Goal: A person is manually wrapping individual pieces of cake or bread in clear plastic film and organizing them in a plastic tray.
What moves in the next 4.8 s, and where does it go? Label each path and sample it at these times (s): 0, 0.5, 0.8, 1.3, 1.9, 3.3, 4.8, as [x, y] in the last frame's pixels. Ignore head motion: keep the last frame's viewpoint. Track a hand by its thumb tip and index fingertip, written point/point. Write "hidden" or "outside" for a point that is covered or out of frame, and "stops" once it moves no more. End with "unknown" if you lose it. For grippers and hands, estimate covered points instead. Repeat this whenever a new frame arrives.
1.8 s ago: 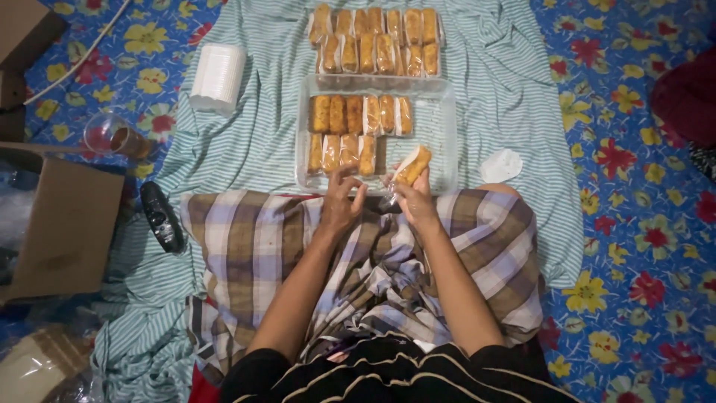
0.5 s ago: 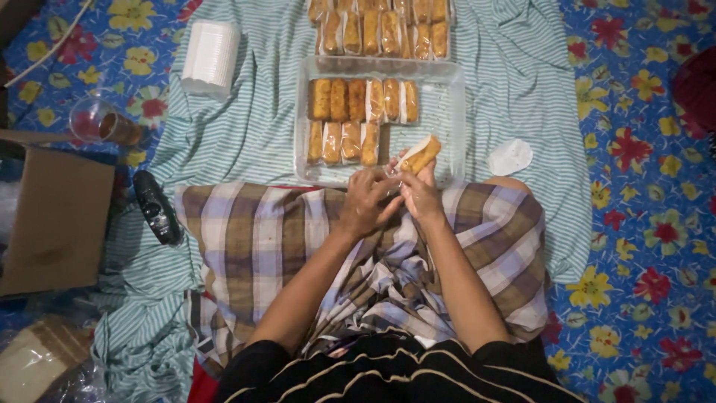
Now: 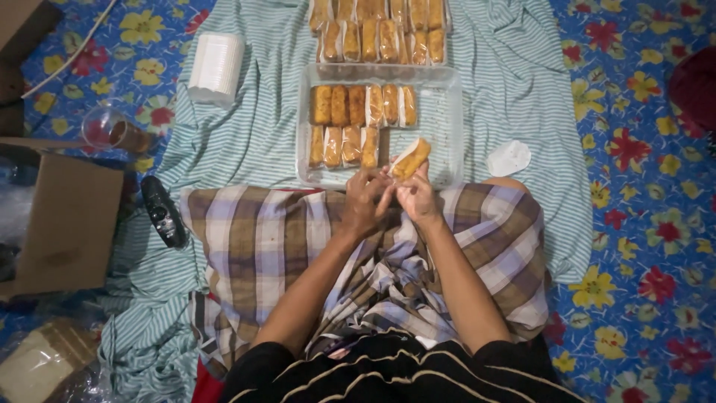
golden snack roll in clear wrapper with white liner: [409, 160] [408, 159] [410, 157] [415, 158] [412, 160] [423, 158] [424, 156]
left hand: [395, 187]/[390, 186] [389, 183]/[382, 186] [388, 180]/[382, 184] [382, 183]/[375, 179] [385, 197]/[393, 180] [376, 184]/[372, 180] [382, 189]/[379, 191]

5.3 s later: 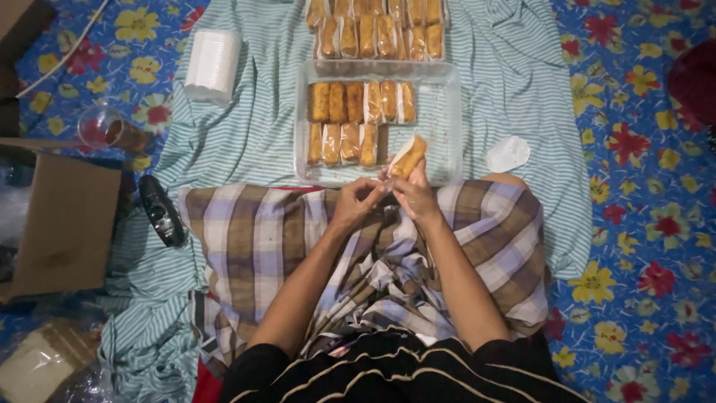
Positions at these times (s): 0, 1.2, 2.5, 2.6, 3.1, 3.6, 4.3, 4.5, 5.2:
golden snack roll in clear wrapper with white liner: [407, 158] [411, 155] [392, 167] [392, 167] [386, 171] [382, 174] [375, 181] [374, 181] [371, 186]
left hand: [386, 187]/[384, 184] [388, 186]/[384, 183] [377, 182]/[376, 186] [377, 182]/[377, 185] [375, 183]/[372, 179] [374, 177]/[370, 173] [367, 176]/[354, 157] [364, 169]/[353, 154] [345, 162]/[358, 164]
right hand: [386, 182]/[410, 154] [390, 178]/[413, 152] [396, 162]/[383, 160] [393, 161]/[381, 160] [387, 169]/[381, 158] [367, 194]/[373, 167] [361, 211]/[366, 169] [366, 216]/[368, 173] [366, 217]/[365, 184]

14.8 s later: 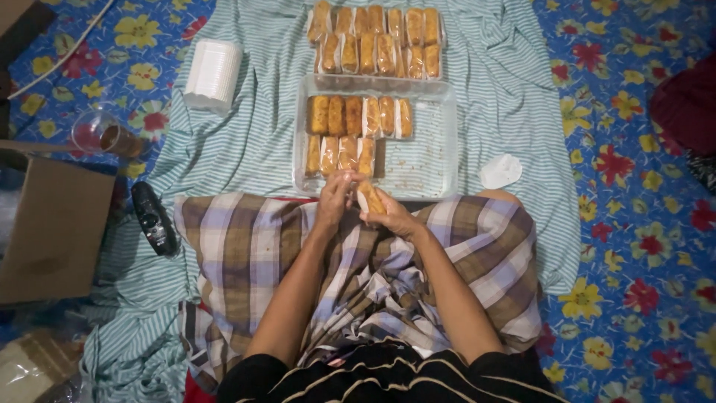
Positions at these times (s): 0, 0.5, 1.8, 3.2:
golden snack roll in clear wrapper with white liner: [370, 198] [388, 181] [386, 161] [382, 158]
left hand: [347, 173]/[359, 176] [339, 169]/[348, 170] [342, 159]/[349, 164] [354, 171]/[346, 156]
right hand: [359, 217]/[359, 193] [388, 184]/[386, 172] [390, 167]/[393, 158] [402, 172]/[395, 179]

